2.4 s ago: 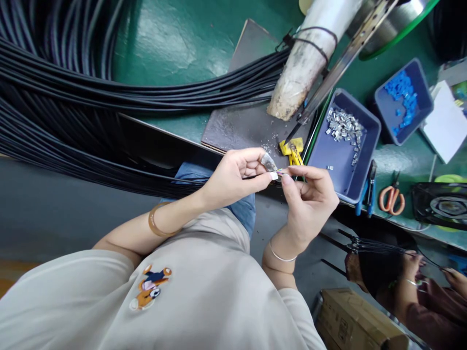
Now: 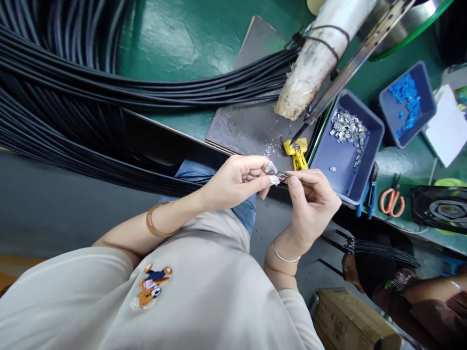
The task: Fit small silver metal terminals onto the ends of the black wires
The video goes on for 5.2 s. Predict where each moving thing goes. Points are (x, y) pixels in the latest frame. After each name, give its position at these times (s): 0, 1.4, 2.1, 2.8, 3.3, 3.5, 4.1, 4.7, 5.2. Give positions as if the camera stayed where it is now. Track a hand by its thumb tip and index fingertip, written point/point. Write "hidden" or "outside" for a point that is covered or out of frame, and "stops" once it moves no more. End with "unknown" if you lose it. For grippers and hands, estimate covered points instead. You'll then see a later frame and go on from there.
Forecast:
black wire: (271, 175) (265, 182) (269, 163) (273, 156) (275, 151) (276, 148) stops
small silver metal terminal: (333, 168) (333, 168) (330, 163) (288, 158) (288, 154) (288, 151) stops
thin silver solder wire: hidden (327, 186) (312, 177) (290, 165) (290, 161) (291, 157) stops
left hand: (285, 189)/(269, 191) (280, 187)/(273, 194) (281, 169)/(267, 175) (282, 164)/(273, 170) (284, 156)/(275, 165) (282, 154)/(276, 162) stops
right hand: (289, 177)/(287, 174) (343, 177)/(346, 181) (329, 168)/(331, 173) (291, 170)/(297, 171) (287, 169)/(289, 167) (291, 165)/(291, 165) (289, 163)/(291, 163) (290, 159)/(293, 158) (288, 160)/(291, 163)

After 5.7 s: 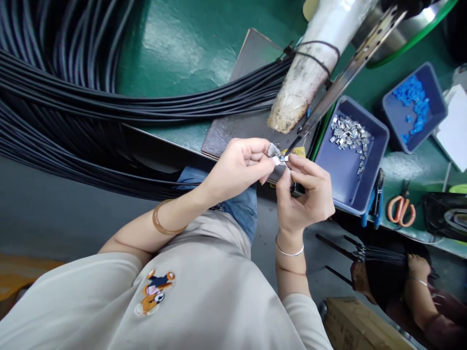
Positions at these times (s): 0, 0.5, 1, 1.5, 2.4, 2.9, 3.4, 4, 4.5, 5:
black wire: (269, 157) (270, 155) (270, 156) (271, 155) (270, 155) (272, 155) (271, 155) (271, 157) (260, 176) (259, 180)
small silver metal terminal: (284, 159) (285, 158) (284, 159) (284, 158) (283, 158) (286, 158) (285, 158) (285, 159) (285, 172) (283, 179)
left hand: (277, 165)/(273, 170) (277, 163)/(272, 170) (273, 165)/(271, 170) (273, 164)/(270, 171) (273, 164)/(271, 170) (273, 164)/(268, 171) (273, 165)/(267, 172) (271, 166)/(268, 171) (274, 179)/(276, 183) (272, 182)/(268, 190)
right hand: (283, 172)/(287, 174) (285, 171)/(286, 171) (285, 172)/(286, 174) (283, 172)/(286, 171) (284, 170)/(285, 171) (285, 170)/(287, 168) (283, 170)/(285, 170) (284, 172)/(286, 174) (288, 173)/(294, 176) (296, 179)/(299, 179)

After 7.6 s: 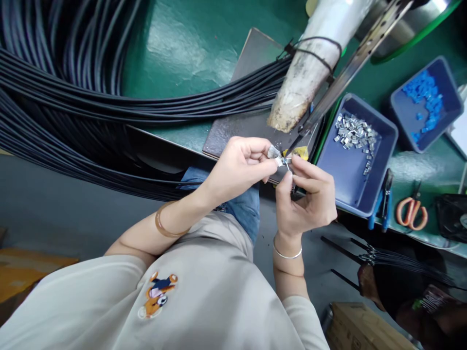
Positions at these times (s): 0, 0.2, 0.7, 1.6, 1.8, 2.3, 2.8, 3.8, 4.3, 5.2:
black wire: (271, 158) (271, 159) (271, 157) (273, 157) (271, 159) (268, 165) (204, 170) (204, 175) (250, 180) (268, 160)
small silver metal terminal: (286, 159) (287, 163) (288, 160) (289, 158) (286, 161) (283, 167) (286, 186) (287, 179) (288, 177) (286, 163)
thin silver solder wire: (288, 168) (289, 169) (289, 167) (287, 168) (287, 168) (287, 171) hidden hidden (318, 181) (288, 171)
left hand: (276, 165)/(272, 173) (279, 167)/(272, 176) (284, 165)/(271, 176) (282, 162)/(275, 172) (281, 165)/(275, 174) (279, 173)/(275, 177) (276, 186)/(279, 191) (273, 183)/(282, 184) (278, 181)/(276, 186) (282, 166)/(271, 173)
right hand: (286, 175)/(286, 179) (287, 174)/(289, 180) (288, 174)/(288, 177) (285, 171)/(287, 174) (285, 172)/(287, 178) (285, 177)/(287, 182) (297, 176)/(301, 182) (286, 184)/(285, 186) (339, 194)/(336, 189) (286, 181)/(288, 185)

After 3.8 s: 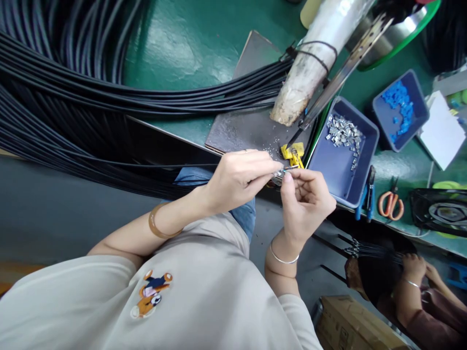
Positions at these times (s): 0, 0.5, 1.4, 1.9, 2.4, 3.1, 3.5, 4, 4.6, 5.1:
black wire: (209, 165) (253, 171) (270, 152) (273, 150) (274, 147) stops
small silver metal terminal: (287, 170) (288, 168) (287, 155) (289, 153) (290, 150) stops
thin silver solder wire: hidden (315, 171) (289, 163) (290, 161) (289, 159) stops
left hand: (275, 173)/(283, 175) (279, 171)/(277, 177) (283, 157)/(273, 164) (289, 155)/(275, 161) (288, 149)/(275, 157) (284, 151)/(274, 158) stops
right hand: (286, 175)/(285, 177) (335, 181)/(331, 177) (286, 173)/(289, 175) (289, 172)/(291, 172) (287, 170)/(291, 169) stops

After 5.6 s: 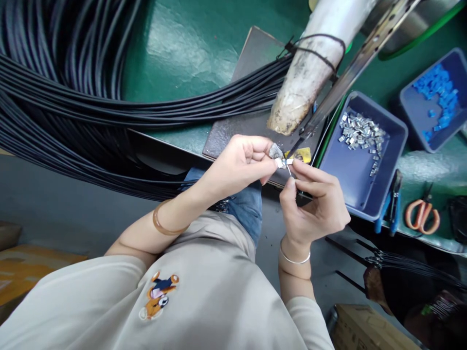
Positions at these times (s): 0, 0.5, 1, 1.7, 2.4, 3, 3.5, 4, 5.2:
black wire: (271, 158) (274, 157) (272, 156) (257, 182) (264, 170) (271, 160) (271, 159) (271, 158) (239, 117)
small silver metal terminal: (290, 161) (291, 158) (291, 158) (282, 184) (288, 175) (291, 161) (292, 163) (291, 164) hidden
thin silver solder wire: (289, 171) (290, 168) (288, 169) (284, 184) (286, 176) (288, 169) (288, 170) (289, 171) hidden
left hand: (285, 168)/(275, 173) (293, 167)/(276, 171) (286, 164)/(277, 169) (274, 185)/(274, 190) (280, 176)/(274, 185) (282, 165)/(275, 172) (283, 163)/(279, 169) (282, 164)/(277, 168) (239, 122)/(233, 128)
right hand: (286, 181)/(291, 185) (288, 178)/(292, 178) (287, 177)/(291, 179) (282, 188)/(286, 183) (317, 187)/(328, 183) (289, 179)/(291, 183) (285, 180)/(291, 181) (286, 182)/(290, 184) unknown

